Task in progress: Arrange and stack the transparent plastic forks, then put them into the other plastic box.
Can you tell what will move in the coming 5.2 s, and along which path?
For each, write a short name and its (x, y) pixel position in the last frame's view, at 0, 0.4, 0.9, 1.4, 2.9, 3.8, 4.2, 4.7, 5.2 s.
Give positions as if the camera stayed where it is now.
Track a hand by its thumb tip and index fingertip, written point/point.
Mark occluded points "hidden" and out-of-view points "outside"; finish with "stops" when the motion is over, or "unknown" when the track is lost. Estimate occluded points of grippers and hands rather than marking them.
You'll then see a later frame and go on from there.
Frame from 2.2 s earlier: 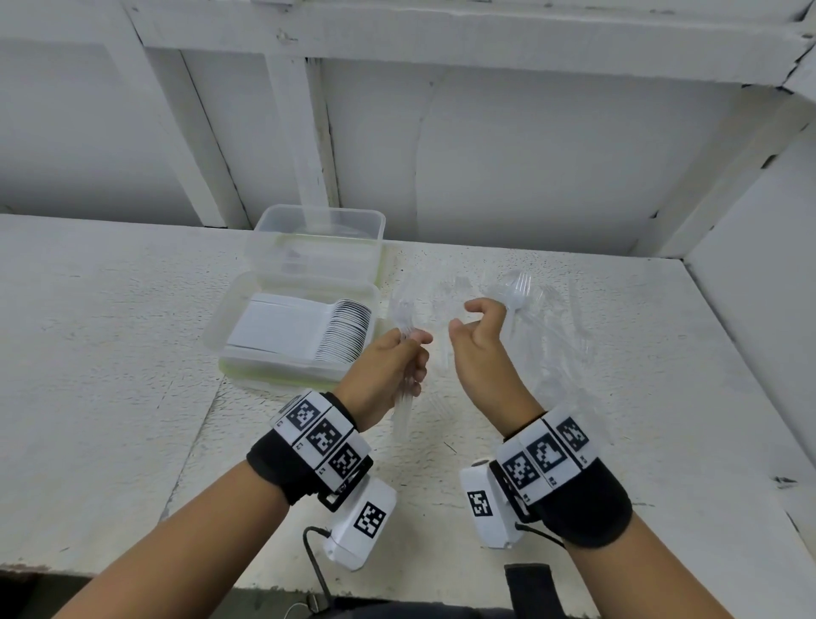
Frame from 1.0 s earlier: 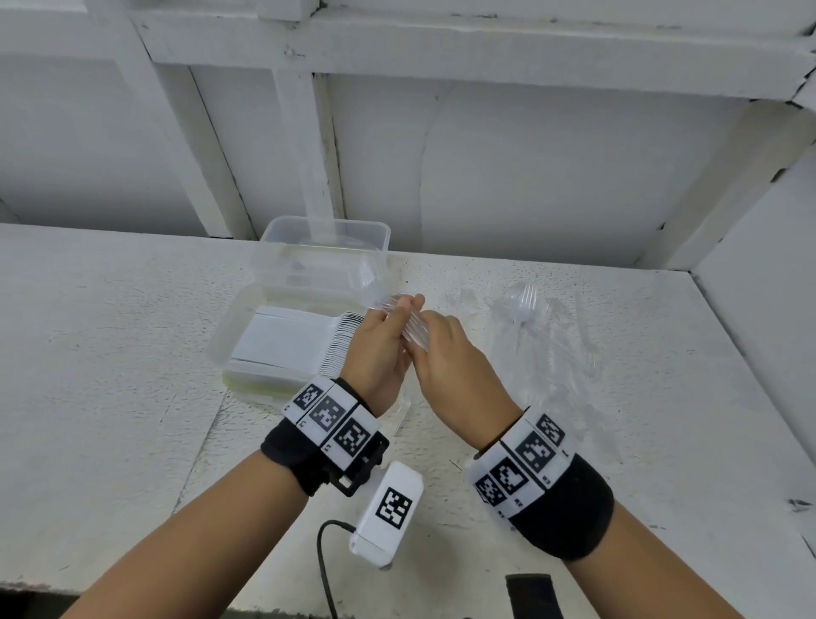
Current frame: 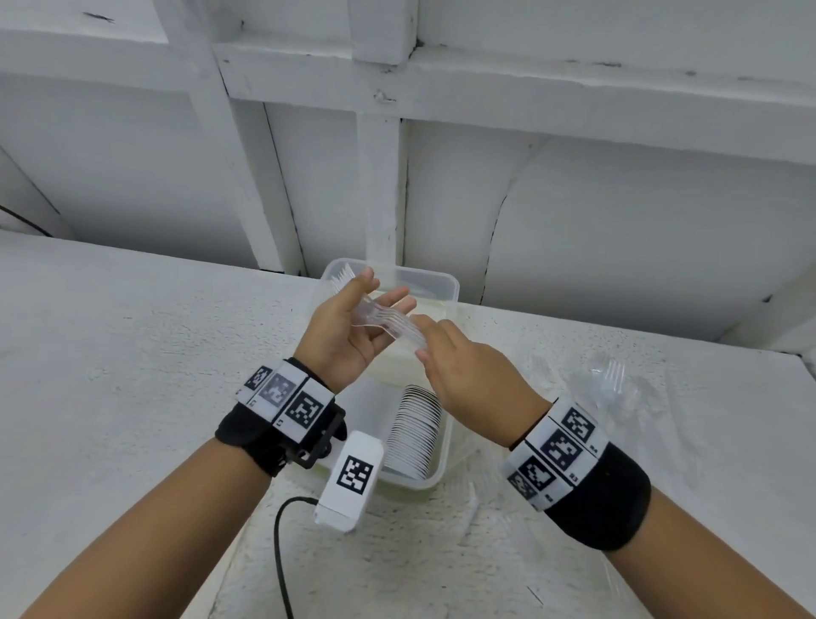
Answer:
bunch of clear plastic forks: (385, 318) (387, 317) (388, 308) (375, 280) hidden hidden hidden hidden hidden
bunch of clear plastic forks: hidden hidden hidden hidden hidden (549, 438) (446, 418) (479, 437) (530, 412)
left hand: (371, 269)/(383, 282) (372, 272)/(383, 287) (373, 260)/(394, 279) (320, 269)/(303, 285) (425, 317)/(435, 319) (565, 550)/(549, 534) (452, 389)/(476, 410) (510, 418)/(514, 399) (521, 432)/(514, 425)
right hand: (413, 350)/(409, 325) (404, 346)/(416, 307) (404, 329)/(404, 311) (401, 281)/(401, 275) (499, 385)/(475, 373) (589, 495)/(561, 478) (498, 474)/(527, 479) (631, 405)/(622, 418) (656, 432)/(645, 404)

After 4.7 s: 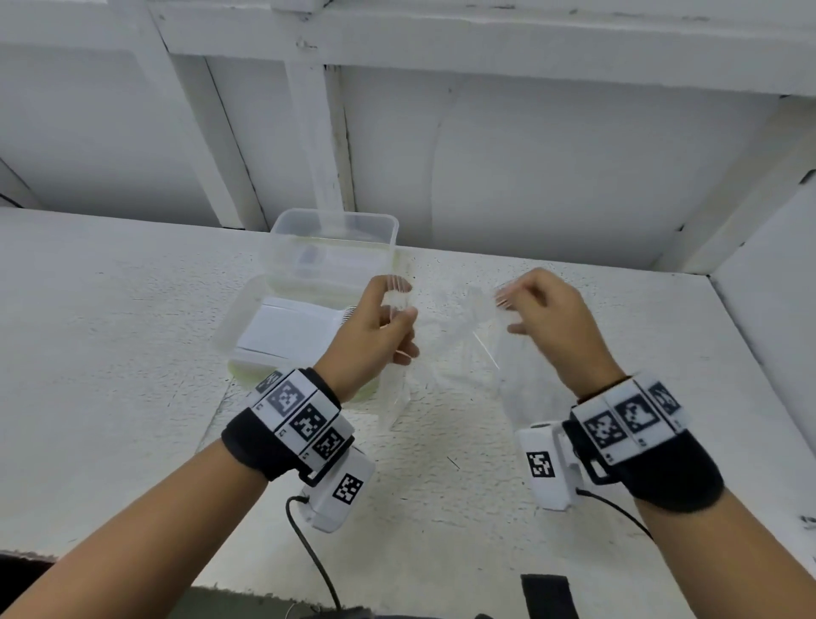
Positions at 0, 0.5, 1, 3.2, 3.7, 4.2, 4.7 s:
bunch of clear plastic forks: (400, 334) (461, 329) (445, 343) (406, 305) (477, 295) (460, 303) (489, 284)
left hand: (412, 304)/(415, 288) (446, 338)/(443, 337) (449, 350)/(437, 361) (414, 297)/(408, 305) (426, 312)/(420, 321) (429, 325)/(426, 341) (388, 288)/(407, 310)
right hand: (509, 286)/(501, 296) (540, 315)/(533, 294) (519, 310)/(503, 312) (472, 314)/(481, 309) (460, 279)/(469, 302) (441, 287)/(454, 310) (472, 268)/(480, 287)

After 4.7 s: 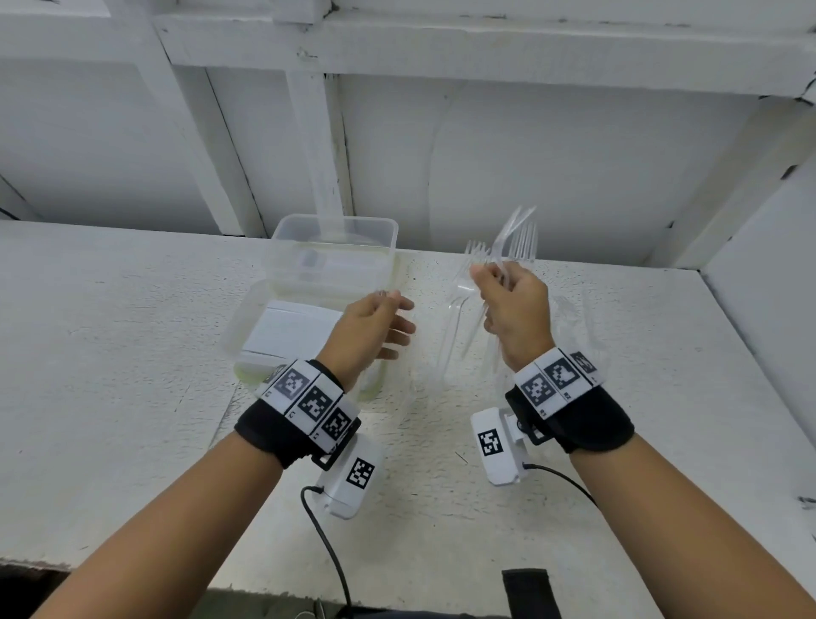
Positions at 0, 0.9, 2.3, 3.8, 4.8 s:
bunch of clear plastic forks: (491, 281) (444, 317) (451, 321) (437, 350) (432, 359)
left hand: (394, 287)/(413, 308) (425, 307)/(449, 302) (452, 345)/(469, 350) (443, 333)/(450, 336) (439, 341)/(447, 341)
right hand: (475, 265)/(483, 283) (436, 294)/(439, 295) (449, 287)/(441, 276) (440, 315)/(438, 319) (439, 320)/(424, 313)

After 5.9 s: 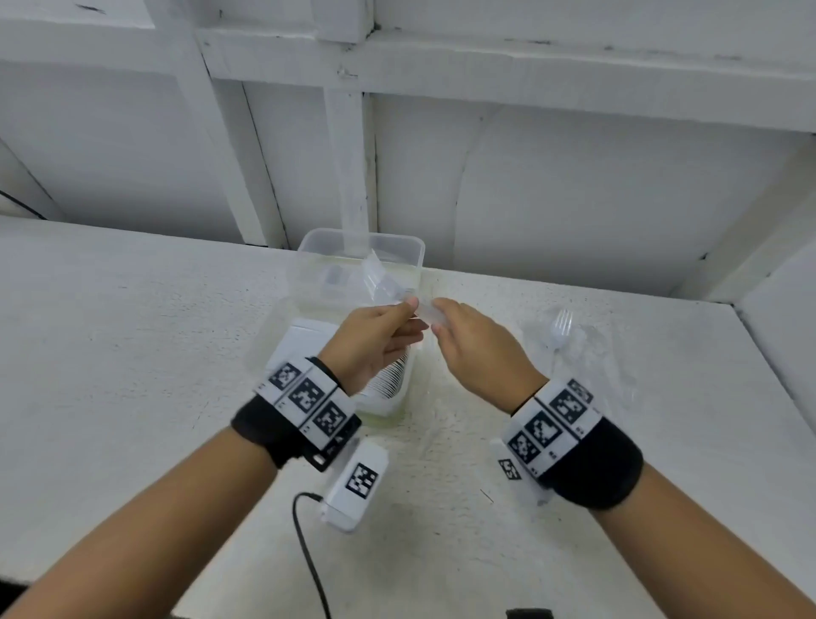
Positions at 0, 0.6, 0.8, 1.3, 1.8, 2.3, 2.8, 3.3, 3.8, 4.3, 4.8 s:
bunch of clear plastic forks: (411, 300) (347, 237) (342, 246) (348, 274) (363, 278) stops
bunch of clear plastic forks: hidden hidden hidden hidden hidden hidden hidden hidden (514, 362) (475, 326) (431, 342)
left hand: (417, 298)/(430, 315) (302, 238)/(295, 246) (302, 249)/(299, 258) (300, 251)/(302, 255) (300, 250)/(301, 254) (336, 221)/(342, 224) (467, 408)/(468, 402) (426, 440)/(425, 418) (427, 384)/(421, 402) (378, 344)/(370, 342) (363, 378)/(368, 367)
right hand: (432, 319)/(428, 296) (382, 239)/(382, 237) (373, 241)/(370, 235) (371, 267)/(376, 261) (372, 261)/(368, 261) (433, 282)/(422, 280) (466, 420)/(448, 388) (478, 401)/(469, 395) (539, 311)/(535, 325) (465, 318)/(444, 306) (448, 356)/(423, 339)

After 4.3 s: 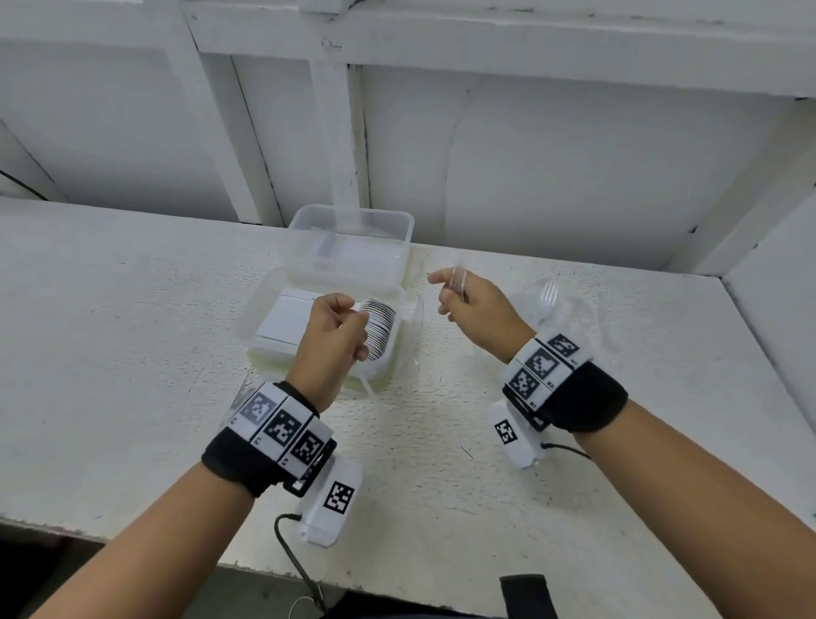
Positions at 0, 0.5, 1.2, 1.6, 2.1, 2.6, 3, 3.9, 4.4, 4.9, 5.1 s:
bunch of clear plastic forks: (456, 291) (419, 313) (578, 294) (607, 323) (577, 304) (584, 303) (596, 314) (498, 309) (525, 300) (491, 315) (511, 302)
left hand: (361, 306)/(352, 303) (348, 341)/(352, 329) (480, 326)/(478, 311) (515, 322)/(504, 328) (475, 329)/(480, 326) (505, 314)/(495, 326) (504, 307)/(499, 317) (454, 304)/(456, 308) (456, 303)/(462, 318) (451, 313)/(461, 320) (430, 287)/(443, 306)
right hand: (446, 283)/(426, 272) (435, 326)/(412, 310) (573, 303)/(567, 310) (608, 337)/(596, 333) (562, 309)/(555, 310) (565, 305)/(552, 317) (578, 321)/(563, 329) (486, 321)/(492, 331) (495, 284)/(493, 296) (467, 298)/(467, 307) (484, 278)/(483, 292)

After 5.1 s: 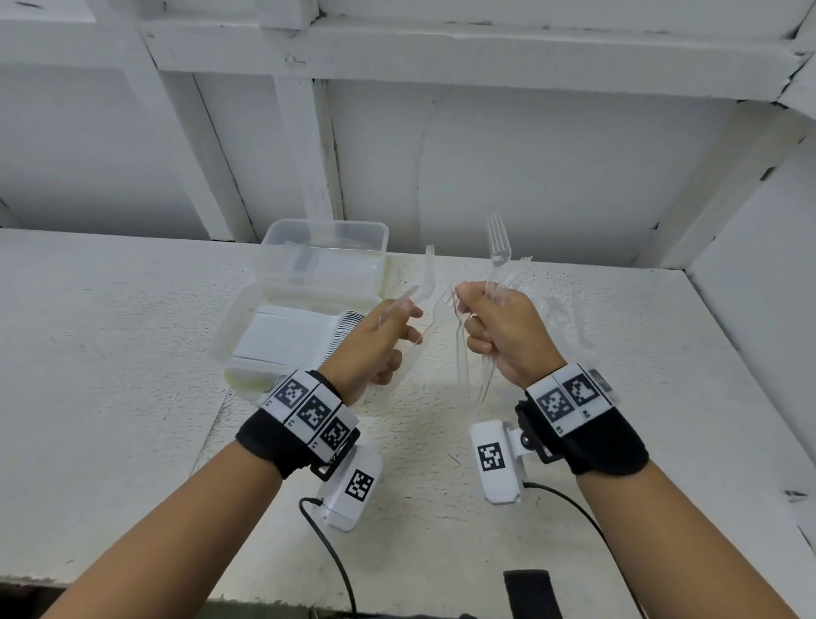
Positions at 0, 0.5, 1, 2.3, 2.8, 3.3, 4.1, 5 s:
bunch of clear plastic forks: (487, 306) (487, 305) (496, 302) (466, 307) (437, 325) (429, 331) (422, 342) (418, 347)
left hand: (407, 297)/(421, 314) (411, 312)/(427, 338) (401, 287)/(399, 293) (416, 313)/(439, 319) (413, 310)/(433, 317) (405, 311)/(431, 317) (391, 300)/(415, 303) (385, 289)/(396, 304)
right hand: (459, 284)/(459, 298) (460, 277)/(460, 289) (465, 283)/(461, 293) (467, 274)/(462, 289) (443, 292)/(433, 314) (426, 293)/(431, 307) (407, 337)/(417, 328) (405, 332)/(405, 329)

